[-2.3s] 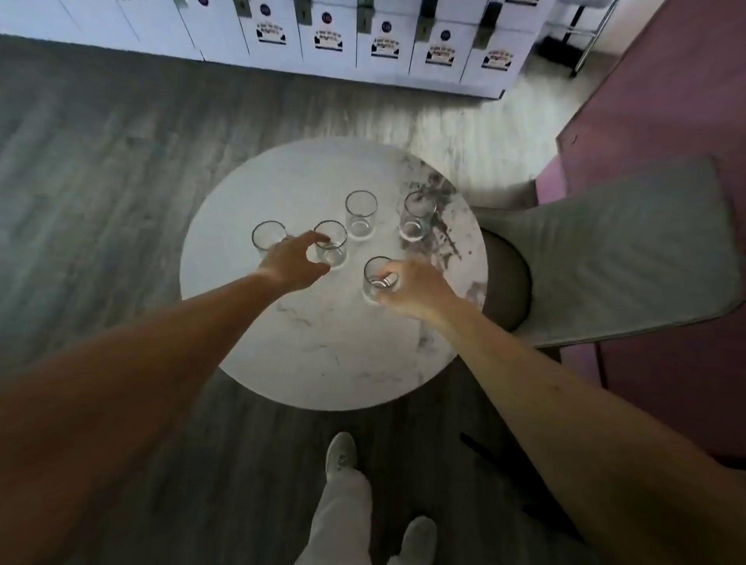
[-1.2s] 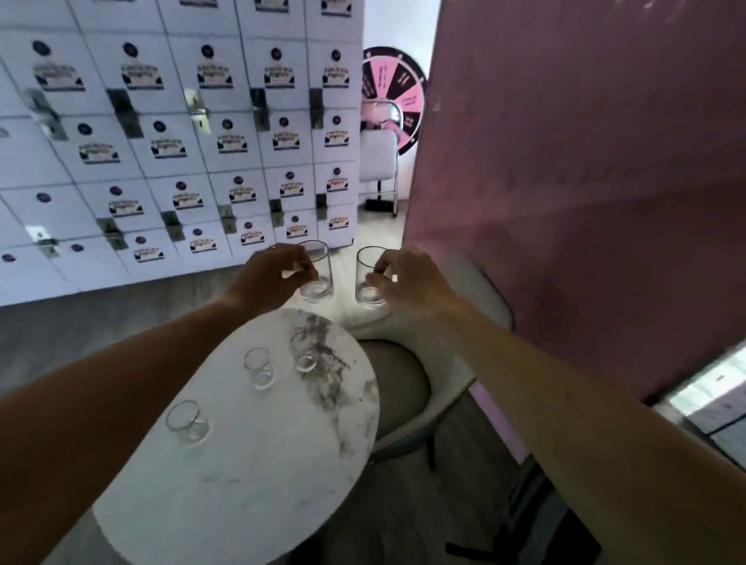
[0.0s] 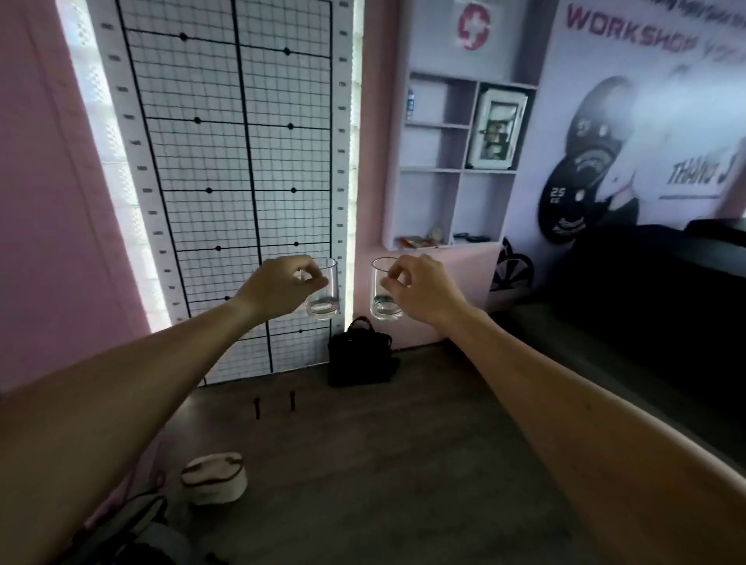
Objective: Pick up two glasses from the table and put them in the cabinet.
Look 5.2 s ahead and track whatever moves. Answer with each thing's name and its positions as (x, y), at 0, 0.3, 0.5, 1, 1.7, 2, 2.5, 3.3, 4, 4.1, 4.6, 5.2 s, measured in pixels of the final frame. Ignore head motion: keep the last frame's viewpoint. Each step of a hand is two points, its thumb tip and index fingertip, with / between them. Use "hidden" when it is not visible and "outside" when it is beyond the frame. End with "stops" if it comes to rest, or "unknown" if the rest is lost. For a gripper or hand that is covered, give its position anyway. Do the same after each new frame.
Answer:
clear drinking glass: (322, 288) (385, 247) (396, 223) (409, 203) (432, 175) (428, 169) (418, 150) (415, 155) (413, 153) (413, 153) (410, 153) (418, 151)
clear drinking glass: (387, 288) (430, 248) (433, 223) (440, 207) (456, 177) (451, 172) (438, 152) (428, 154) stops
left hand: (333, 278)/(328, 281) (390, 241)/(385, 243) (401, 219)/(398, 221) (415, 199)/(411, 202) (435, 172)/(432, 174) (431, 166)/(428, 168) (421, 147)/(417, 150) (415, 153)/(412, 154) (407, 153)/(407, 148) (407, 153)/(407, 151) (406, 159)/(403, 158) (400, 164)/(396, 164)
right hand: (387, 280)/(392, 282) (427, 244)/(431, 246) (431, 223)/(434, 224) (441, 203)/(443, 205) (455, 177)/(457, 179) (449, 170)/(450, 172) (435, 151)/(436, 153) (423, 153)/(423, 154) (418, 156)/(418, 149) (417, 157)/(417, 150) (417, 158)/(415, 151) (403, 161)/(401, 159)

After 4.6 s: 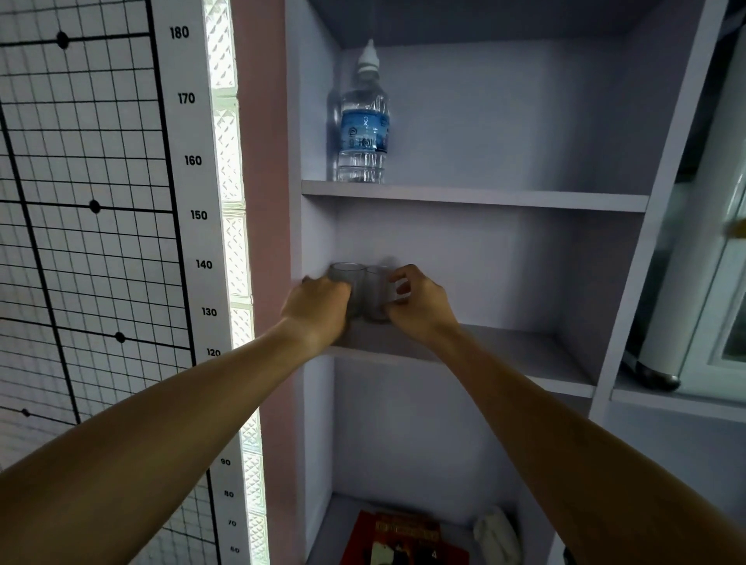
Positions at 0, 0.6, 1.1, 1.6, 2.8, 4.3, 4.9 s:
left hand: (339, 307)/(339, 300) (183, 359)/(171, 357) unknown
right hand: (388, 307)/(392, 280) (240, 339)/(238, 329) unknown

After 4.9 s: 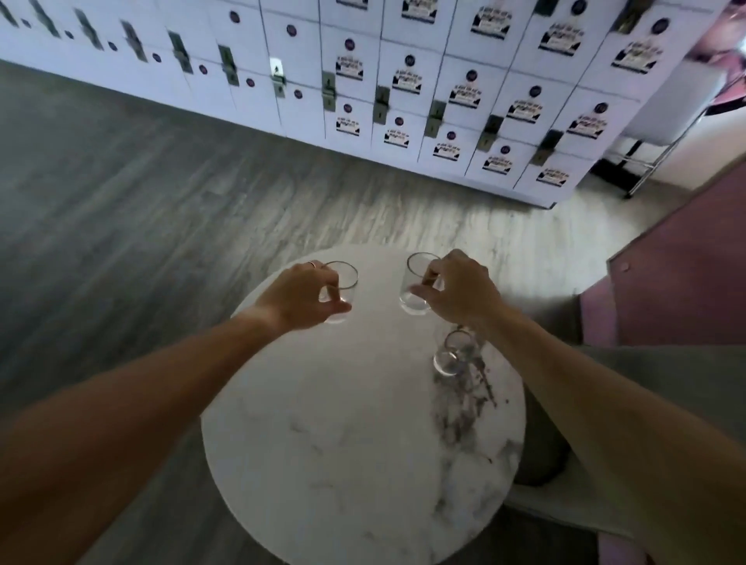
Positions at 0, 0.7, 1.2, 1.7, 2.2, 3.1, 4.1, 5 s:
left hand: (349, 310)/(334, 306) outside unknown

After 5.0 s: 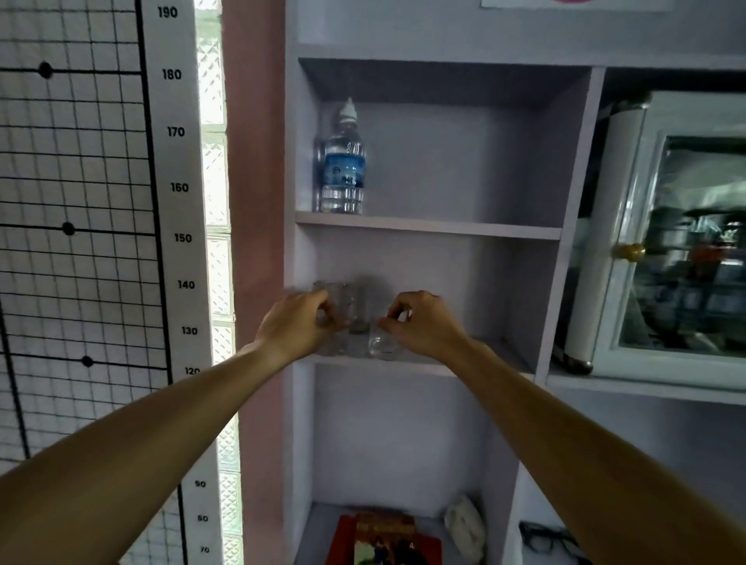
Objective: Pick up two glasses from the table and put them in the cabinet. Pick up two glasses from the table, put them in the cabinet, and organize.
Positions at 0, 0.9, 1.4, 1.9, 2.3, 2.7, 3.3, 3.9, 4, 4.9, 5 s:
clear drinking glass: (386, 327) (358, 316) (353, 316) (361, 313) stops
left hand: (348, 322)/(331, 320) (334, 316)/(320, 284) (328, 318)/(319, 292) (181, 407)/(171, 398) unknown
right hand: (380, 322)/(388, 324) (367, 316)/(374, 297) (367, 319)/(372, 295) (240, 373)/(249, 363) outside unknown

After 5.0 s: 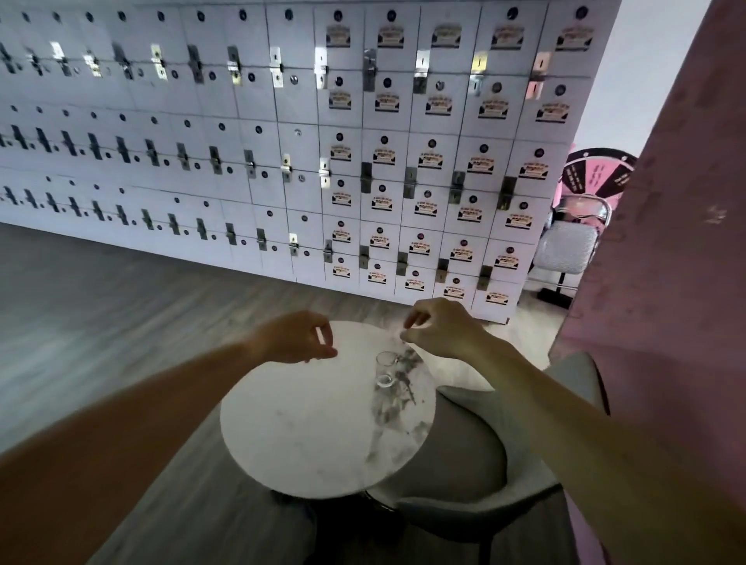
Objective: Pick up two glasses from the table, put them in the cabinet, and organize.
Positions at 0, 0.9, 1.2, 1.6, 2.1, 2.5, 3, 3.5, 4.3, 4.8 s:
clear drinking glass: (386, 369) (385, 370) (385, 352) (413, 265) (579, 288) hidden hidden hidden hidden hidden
left hand: (335, 354)/(326, 350) (382, 380)/(376, 368) (384, 356)/(379, 344) (409, 278)/(410, 256) (584, 327)/(609, 283) unknown
right hand: (402, 336)/(406, 332) (391, 367)/(390, 364) (391, 340)/(391, 341) (418, 260)/(419, 259) (620, 298)/(625, 296) unknown

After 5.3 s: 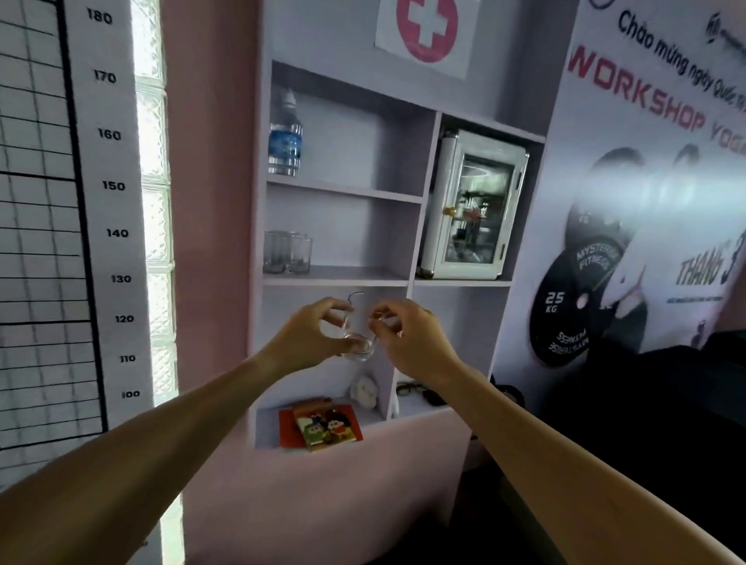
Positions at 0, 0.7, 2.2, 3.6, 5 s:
clear drinking glass: (298, 254) (298, 254) (298, 254) (299, 255) (344, 254)
clear drinking glass: (360, 326) (336, 261) (322, 251) (324, 248) (327, 245)
left hand: (366, 339)/(356, 306) (343, 267)/(328, 252) (332, 259)/(325, 256) (305, 264)/(299, 261) (344, 259)/(345, 256)
right hand: (373, 317)/(370, 317) (346, 251)/(343, 249) (333, 251)/(332, 238) (311, 248)/(307, 237) (349, 253)/(356, 239)

